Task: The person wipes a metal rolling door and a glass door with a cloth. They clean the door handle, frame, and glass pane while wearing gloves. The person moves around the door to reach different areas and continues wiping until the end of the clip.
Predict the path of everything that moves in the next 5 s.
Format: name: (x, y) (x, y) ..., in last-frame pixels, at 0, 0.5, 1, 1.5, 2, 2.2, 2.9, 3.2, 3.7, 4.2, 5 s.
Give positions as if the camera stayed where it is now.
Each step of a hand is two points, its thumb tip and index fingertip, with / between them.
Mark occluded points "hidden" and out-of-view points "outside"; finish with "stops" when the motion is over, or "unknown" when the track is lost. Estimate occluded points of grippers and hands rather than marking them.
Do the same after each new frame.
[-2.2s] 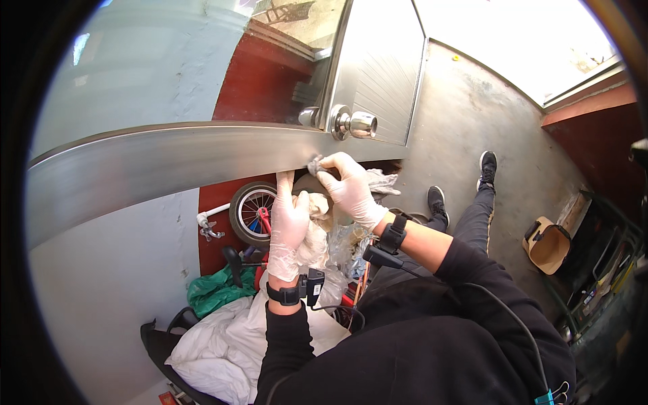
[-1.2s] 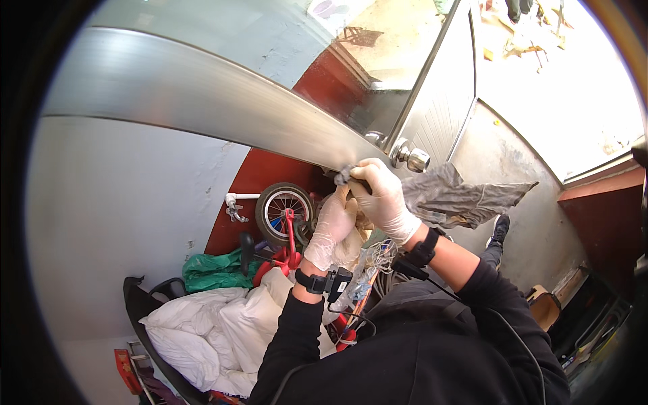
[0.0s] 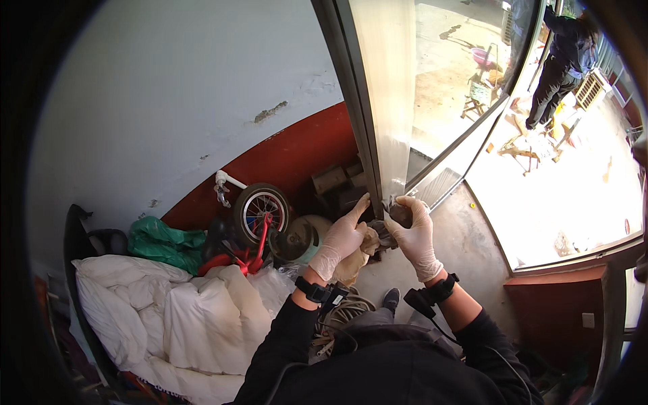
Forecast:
grey cloth: (397, 216) (381, 213) (379, 194) (359, 122) (310, 141) (298, 72) hidden hidden hidden outside (331, 126)
cream cloth: (358, 253) (347, 255) (346, 234) (328, 232) (316, 210) (288, 147) outside hidden outside (266, 151) (281, 215)
metal door with glass pane: (440, 137) (444, 139) (444, 133) (453, 87) (463, 20) (458, 7) outside outside outside outside hidden
left hand: (364, 223)/(366, 194) (342, 221)/(345, 193) (357, 195)/(371, 175) (363, 188)/(374, 184) (342, 171)/(369, 161) (309, 86)/(340, 64) unknown
right hand: (390, 221)/(396, 204) (374, 211)/(381, 199) (375, 187)/(385, 193) (346, 109)/(366, 103) outside unknown

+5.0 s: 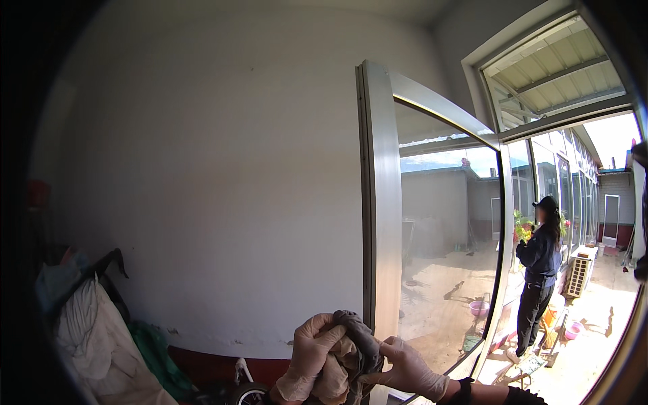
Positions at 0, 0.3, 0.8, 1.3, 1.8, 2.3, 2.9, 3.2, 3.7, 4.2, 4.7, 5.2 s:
grey cloth: (362, 349) (366, 334) (390, 213) (386, 205) (381, 98) (393, 161) (389, 164) (379, 279) outside outside outside outside
cream cloth: (336, 373) (327, 354) (346, 350) (356, 341) (357, 337) (366, 328) (358, 341) (339, 349) outside outside outside outside
metal door with glass pane: (440, 283) (440, 283) (440, 283) (421, 279) (424, 267) (432, 271) (438, 276) (401, 378) stops
left hand: (342, 326)/(345, 322) (325, 303)/(331, 301) (358, 305)/(356, 289) (377, 304)/(373, 287) (370, 306)/(376, 294) (370, 303)/(376, 291) (370, 302)/(376, 288) (347, 314)/(355, 303) (306, 391)/(311, 382) outside outside outside
right hand: (365, 380)/(370, 339) (365, 334)/(360, 314) (382, 184)/(369, 164) (373, 162)/(376, 162) (366, 68)/(364, 66) (372, 126)/(368, 118) (370, 121)/(368, 114) (375, 249)/(378, 242) outside/(370, 399) outside outside outside

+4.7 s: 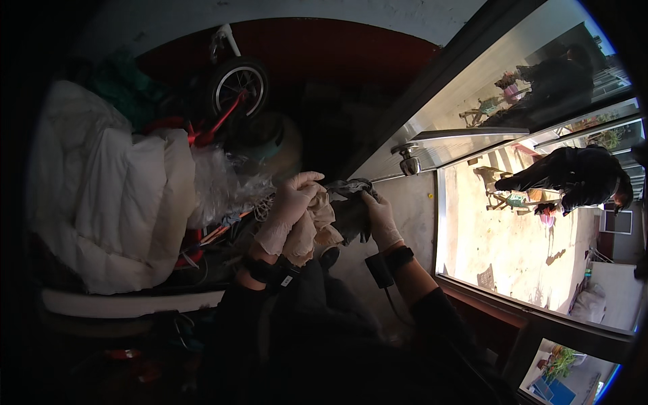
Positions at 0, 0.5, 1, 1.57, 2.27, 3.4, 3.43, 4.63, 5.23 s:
grey cloth: (352, 208) (377, 148) (367, 111) (377, 155) (363, 154) (345, 182) (346, 182) (392, 127) (362, 150)
cream cloth: (314, 225) (345, 192) (341, 178) (320, 202) (297, 205) (334, 150) (334, 150) (328, 155) (325, 160)
metal door with glass pane: (471, 109) (476, 95) (464, 65) (473, 92) (456, 99) (477, 119) (479, 121) (498, 133) (488, 125)
left hand: (314, 185)/(322, 174) (358, 152)/(364, 128) (355, 137)/(360, 129) (327, 164)/(336, 154) (300, 165)/(309, 156) (360, 123)/(378, 111) (360, 123)/(378, 112) (361, 124)/(371, 126) (347, 126)/(367, 115)
right hand: (361, 191)/(358, 188) (381, 143)/(393, 145) (391, 120)/(382, 106) (382, 135)/(386, 134) (365, 140)/(368, 140) (358, 176)/(356, 174) (358, 173)/(357, 171) (386, 121)/(391, 125) (371, 153)/(376, 154)

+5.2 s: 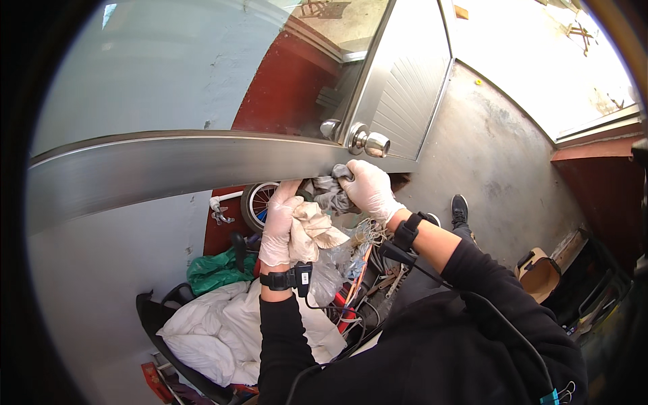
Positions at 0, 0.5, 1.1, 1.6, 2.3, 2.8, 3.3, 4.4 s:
grey cloth: (332, 188) (350, 187) (334, 184) (348, 184) (364, 161) (354, 188) (372, 179) (407, 175)
metal door with glass pane: (329, 66) (355, 61) (347, 69) (347, 63) (350, 60) (352, 55) (361, 49) (358, 94)
left hand: (299, 197)/(303, 170) (309, 198)/(305, 177) (308, 197)/(313, 179) (305, 195)/(303, 168) (307, 197)/(307, 171) (307, 196)/(308, 171) (313, 196)/(311, 171) (358, 163)/(356, 185)
right hand: (339, 181)/(346, 174) (351, 184)/(355, 178) (343, 184)/(356, 171) (353, 180)/(362, 172) (364, 154)/(368, 150) (353, 185)/(359, 175) (373, 174)/(374, 167) (406, 171)/(409, 174)

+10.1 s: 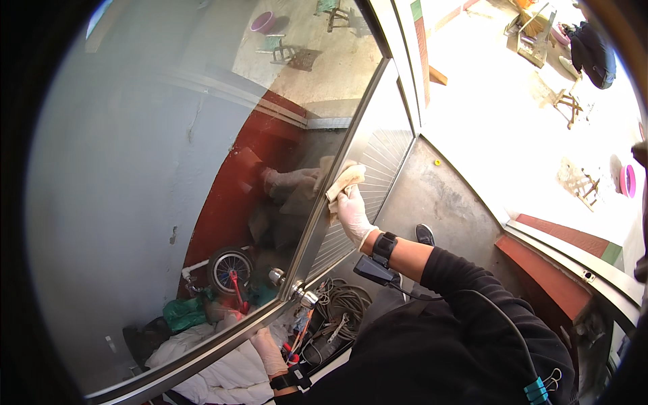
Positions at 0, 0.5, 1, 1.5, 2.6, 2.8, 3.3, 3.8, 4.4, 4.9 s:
cream cloth: (344, 186) (384, 83) (390, 45) (345, 103) (343, 23) outside (319, 210) (370, 74) (356, 43) (303, 116)
metal door with glass pane: (283, 162) (283, 142) (277, 135) (270, 133) (270, 127) (267, 132) (273, 137) (265, 141) (259, 153) (250, 165)
left hand: (250, 302)/(235, 292) (254, 298)/(240, 288) (256, 297)/(242, 287) (254, 295)/(240, 286) (250, 280)/(236, 272) (250, 281)/(236, 272) (247, 291)/(233, 282) (257, 312)/(243, 304) (256, 312)/(243, 305) (261, 317)/(247, 310)
right hand: (347, 171)/(345, 160) (380, 96)/(382, 81) (379, 67)/(401, 47) (336, 119)/(350, 90) (328, 42)/(344, 19) (285, 25)/outside (314, 226)/(307, 204) (347, 94)/(363, 72) (337, 64)/(337, 49) (293, 148)/(287, 126)

